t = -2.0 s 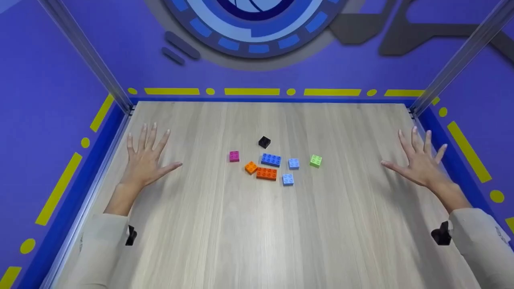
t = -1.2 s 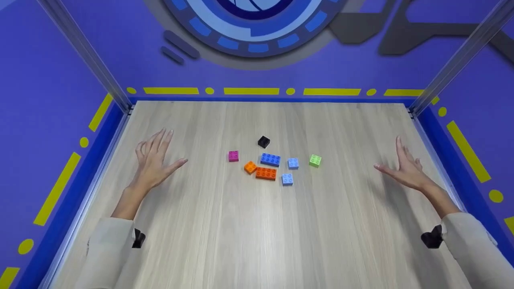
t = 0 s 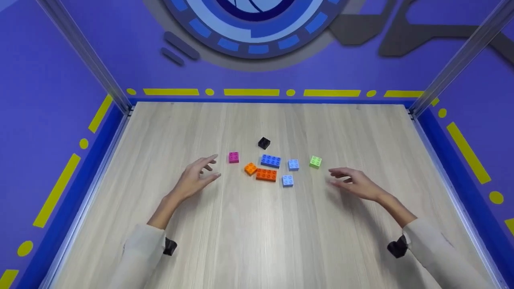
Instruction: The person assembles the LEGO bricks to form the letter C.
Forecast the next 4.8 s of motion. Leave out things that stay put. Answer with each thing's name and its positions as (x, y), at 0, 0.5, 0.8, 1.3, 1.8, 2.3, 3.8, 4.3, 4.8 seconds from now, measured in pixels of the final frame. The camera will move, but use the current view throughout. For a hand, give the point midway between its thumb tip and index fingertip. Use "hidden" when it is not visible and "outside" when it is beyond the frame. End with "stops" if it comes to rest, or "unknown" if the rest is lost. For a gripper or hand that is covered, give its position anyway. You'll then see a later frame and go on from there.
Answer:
long red-orange brick: (267, 175) (267, 175) (267, 175) (267, 175) (267, 175) (266, 177) (277, 199) stops
left hand: (222, 168) (247, 178) (257, 180) (261, 177) (261, 177) (261, 179) (273, 203) stops
right hand: (334, 179) (303, 179) (290, 180) (277, 179) (276, 179) (277, 180) (287, 203) (287, 203) (294, 197)

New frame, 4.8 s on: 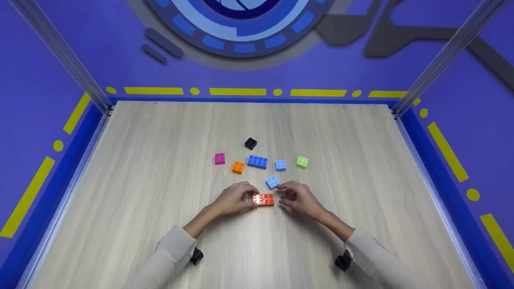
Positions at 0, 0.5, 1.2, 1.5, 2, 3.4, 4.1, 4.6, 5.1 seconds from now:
light blue square brick: (272, 182) (272, 182) (273, 184) (276, 186) (278, 189) (273, 195) stops
left hand: (262, 203) (262, 202) (262, 203) (261, 202) (260, 200) (262, 200) (261, 200) (262, 183) (277, 166)
right hand: (281, 198) (276, 186) (273, 188) (276, 189) (278, 193) (273, 199) stops

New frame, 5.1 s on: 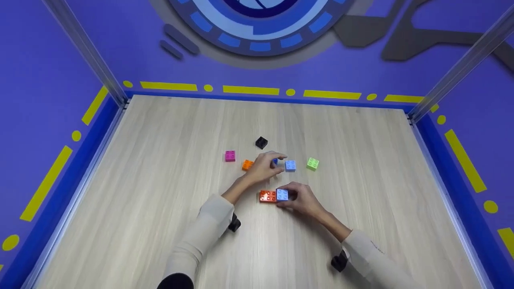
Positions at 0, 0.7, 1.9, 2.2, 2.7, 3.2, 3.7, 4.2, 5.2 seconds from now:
light blue square brick: (290, 165) (291, 166) (279, 173) (270, 172) (258, 178) (256, 184) (258, 188) stops
left hand: (288, 166) (295, 170) (284, 176) (274, 175) (262, 180) (260, 189) (264, 192) stops

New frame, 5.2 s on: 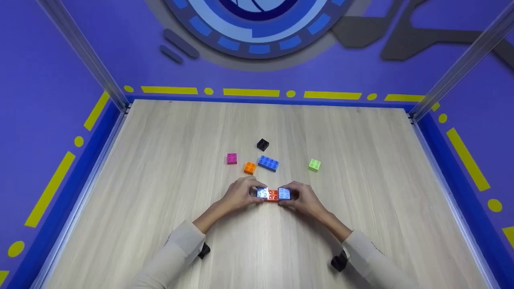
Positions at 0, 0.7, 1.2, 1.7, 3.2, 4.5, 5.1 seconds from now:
orange square brick: (250, 168) (250, 168) (250, 168) (250, 168) (256, 175) (263, 189) (263, 190)
left hand: (268, 197) (270, 198) (260, 178) (254, 171) (261, 180) (268, 195) (268, 196)

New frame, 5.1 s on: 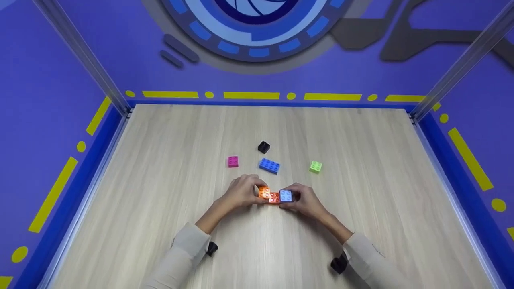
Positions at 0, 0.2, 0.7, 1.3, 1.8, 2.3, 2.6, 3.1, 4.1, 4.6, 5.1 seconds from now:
magenta square brick: (233, 161) (233, 161) (233, 161) (233, 161) (233, 161) (233, 162) (232, 162) (233, 165) (242, 170) (249, 173) (255, 182)
left hand: (270, 198) (270, 199) (268, 199) (248, 179) (239, 166) (237, 164) (237, 165) (238, 169) (247, 175) (254, 177) (260, 186)

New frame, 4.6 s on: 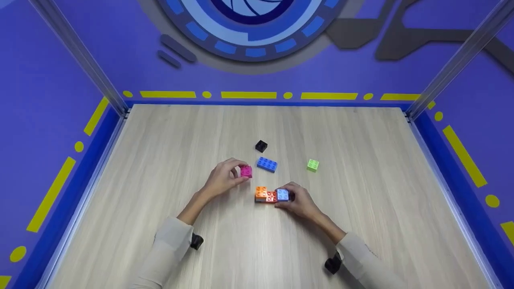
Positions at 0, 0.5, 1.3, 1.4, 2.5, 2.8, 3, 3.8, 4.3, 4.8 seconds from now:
magenta square brick: (246, 171) (252, 180) (256, 186) (257, 187) stops
left hand: (252, 175) (257, 184) (261, 191) (262, 191) (266, 193) (266, 194) (267, 194) (267, 196) (266, 196) (252, 163)

